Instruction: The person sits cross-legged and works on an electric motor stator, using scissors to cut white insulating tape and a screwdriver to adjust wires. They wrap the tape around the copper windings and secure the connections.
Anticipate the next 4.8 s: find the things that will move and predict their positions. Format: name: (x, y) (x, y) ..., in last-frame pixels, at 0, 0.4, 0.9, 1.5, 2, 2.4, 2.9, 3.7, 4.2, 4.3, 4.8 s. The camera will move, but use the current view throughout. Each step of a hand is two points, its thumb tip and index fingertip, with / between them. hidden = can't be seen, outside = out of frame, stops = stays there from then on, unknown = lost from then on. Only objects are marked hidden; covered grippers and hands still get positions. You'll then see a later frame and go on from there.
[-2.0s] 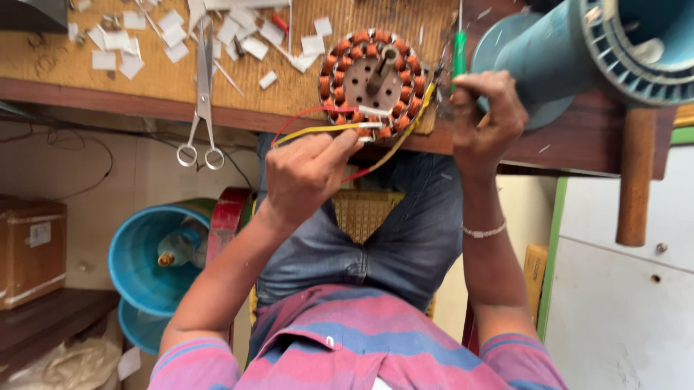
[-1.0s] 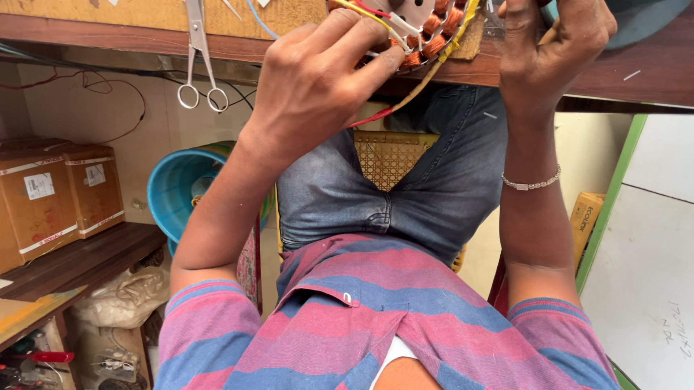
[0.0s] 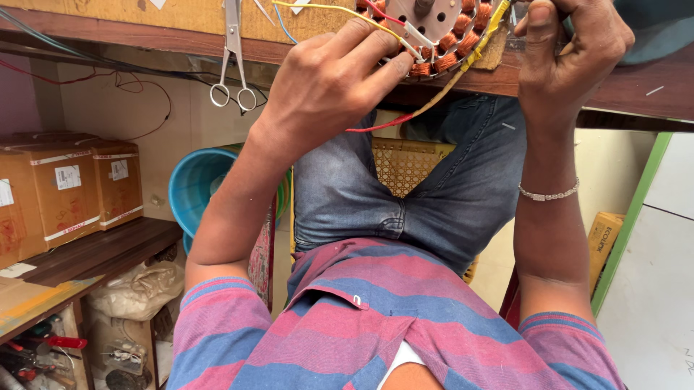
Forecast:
copper-wound stator with lead wires: (425, 22) (420, 21) (413, 0) (423, 3) outside (433, 2) (423, 52) (418, 36) (410, 27) (411, 28) (424, 23)
left hand: (379, 75)/(402, 51) (358, 69)/(374, 50) (391, 76)/(404, 41) (403, 91)/(406, 75) (393, 89)/(412, 58) (404, 67)/(420, 39) (409, 65)/(400, 41) (380, 70)/(394, 51) (384, 63)/(394, 54) (392, 59)/(398, 50) (396, 62)/(407, 55)
right hand: (536, 5)/(538, 12) (543, 23)/(529, 14) (438, 74)/(464, 17) (426, 91)/(444, 52) (433, 93)/(449, 51) (429, 94)/(448, 49) (430, 92)/(456, 64) (446, 76)/(461, 36) (459, 35)/(449, 26) (459, 40)/(448, 32) (451, 43)/(452, 36)

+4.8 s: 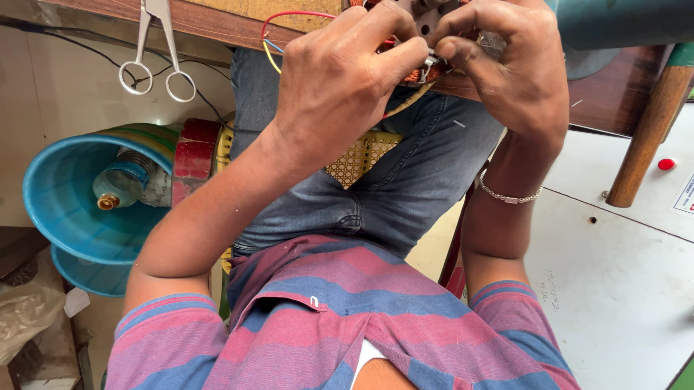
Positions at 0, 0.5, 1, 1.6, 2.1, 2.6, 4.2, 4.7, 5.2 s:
copper-wound stator with lead wires: (423, 24) (418, 27) (415, 29) (417, 32) (409, 29) (426, 22) (408, 38) (409, 52) (421, 45)
left hand: (395, 62)/(411, 57) (400, 66)/(403, 62) (410, 70)/(420, 42) (393, 56)/(388, 50) (394, 58)/(389, 45) (394, 68)/(414, 41) (393, 45)/(373, 31) unknown
right hand: (440, 47)/(443, 40) (443, 53)/(448, 42) (427, 58)/(437, 39) (442, 53)/(441, 37) (436, 63)/(443, 43) (432, 59)/(438, 43) (421, 59)/(434, 59) (427, 69)/(440, 63) (431, 68)/(438, 49)

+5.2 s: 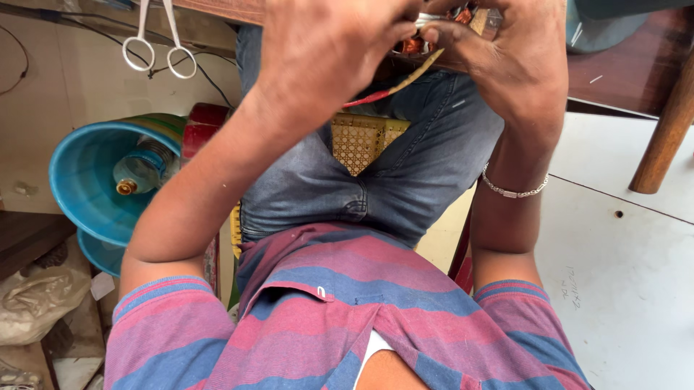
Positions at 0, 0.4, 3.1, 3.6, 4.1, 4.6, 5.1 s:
steel scissors: (158, 32) (158, 32) (158, 32) outside (70, 38) (120, 10) (265, 98)
copper-wound stator with lead wires: (428, 17) outside outside stops
left hand: (405, 36)/(395, 11) (410, 40)/(413, 25) outside outside outside outside outside
right hand: (437, 37)/(444, 16) (429, 45)/(436, 12) (224, 85)/(205, 70) (201, 32)/(195, 37) (177, 94)/(188, 86) (262, 100)/(251, 38) (310, 187)/(284, 149)

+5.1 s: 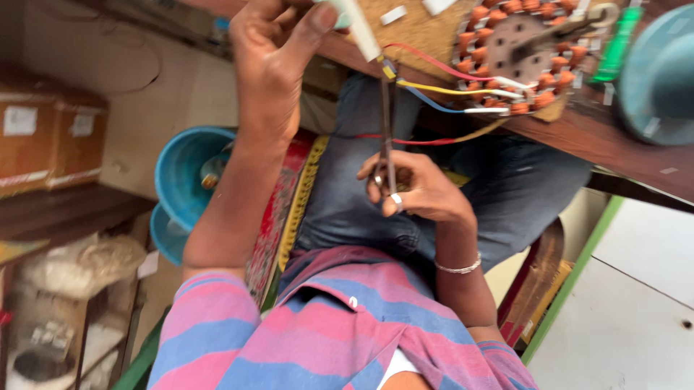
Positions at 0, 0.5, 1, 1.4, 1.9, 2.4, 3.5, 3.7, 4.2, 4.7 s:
steel scissors: (387, 135) (362, 151) (367, 147) (374, 128) (387, 118) (400, 113) (412, 130) stops
white insulating strip: (356, 24) (330, 23) (328, 47) (340, 54) (352, 46) (359, 43) (373, 53) (376, 53) (385, 53) (391, 60)
left hand: (324, 16)/(322, 4) (328, 32)/(326, 43) (324, 57)/(324, 70) (338, 63)/(336, 77) (349, 51)/(347, 68) (356, 53)/(354, 70) (376, 62)/(375, 78) (376, 60)/(379, 71) (381, 58)/(385, 71) (383, 62)/(383, 70)
right hand: (384, 214)/(366, 176) (380, 234)/(352, 199) (382, 223)/(360, 191) (384, 204)/(367, 171) (401, 189)/(385, 157) (419, 187)/(405, 160) (428, 199)/(424, 179) (424, 197)/(418, 171) (426, 195)/(427, 178) (428, 196)/(429, 186)

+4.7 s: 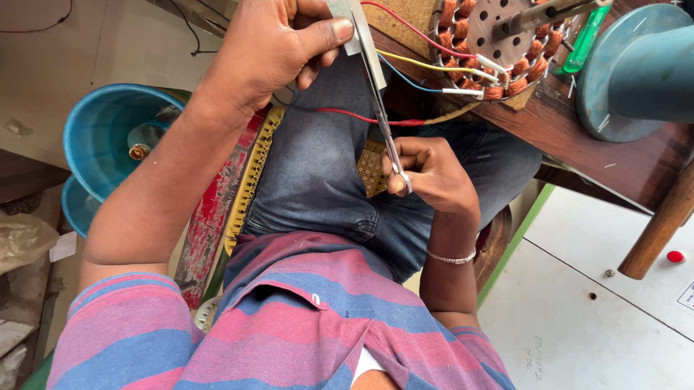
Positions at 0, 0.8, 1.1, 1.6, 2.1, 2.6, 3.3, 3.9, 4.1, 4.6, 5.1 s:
steel scissors: (381, 114) (380, 126) (376, 122) (375, 129) (374, 134) (376, 140) (367, 135) (369, 139) (378, 162) (438, 215) (398, 163)
white insulating strip: (356, 27) (346, 35) (342, 41) (346, 49) (343, 55) (353, 70) (361, 54) (372, 41) (367, 65) (351, 49) (359, 68)
left hand: (347, 29)/(346, 38) (348, 47)/(345, 61) (346, 53)/(343, 67) (350, 60)/(345, 75) (347, 72)/(345, 85) (352, 84)/(343, 102) (359, 70)/(351, 71) (359, 33)/(364, 14) (358, 44)/(356, 37) (339, 35)/(340, 22) (349, 54)/(349, 40)
right hand: (390, 186)/(390, 175) (388, 194)/(380, 177) (382, 196)/(381, 179) (377, 200)/(378, 188) (379, 207)/(378, 191) (375, 211)/(375, 196) (357, 209)/(359, 199) (366, 231)/(352, 198) (395, 253)/(368, 219) (442, 288)/(413, 244) (442, 235)/(401, 211)

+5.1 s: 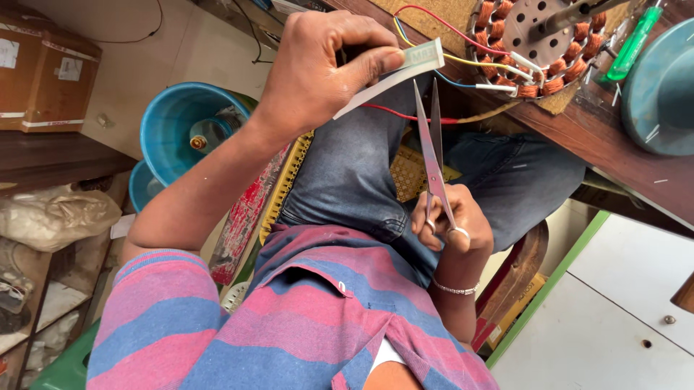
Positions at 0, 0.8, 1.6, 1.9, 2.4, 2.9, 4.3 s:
steel scissors: (433, 168) (437, 163) (452, 141) (464, 120) outside (666, 57) (666, 57)
white insulating strip: (401, 67) (423, 87) (435, 63) (455, 40) (347, 144) stops
small piece of insulating sheet: hidden hidden hidden hidden outside (412, 97) (522, 69)
copper-wound stator with lead wires: (540, 30) (540, 30) (540, 30) (540, 30) (540, 30) (540, 30) (528, 78)
left hand: (394, 55)/(395, 44) (408, 79)/(407, 73) (438, 54)/(429, 60) (450, 31)/(449, 31) outside (405, 100)/(400, 85) (470, 69)/(505, 39)
right hand: (471, 240)/(432, 216) (464, 235)/(427, 210) (464, 213)/(441, 197) (471, 199)/(450, 184) (614, 206)/(622, 168) (643, 77)/(678, 65) unknown

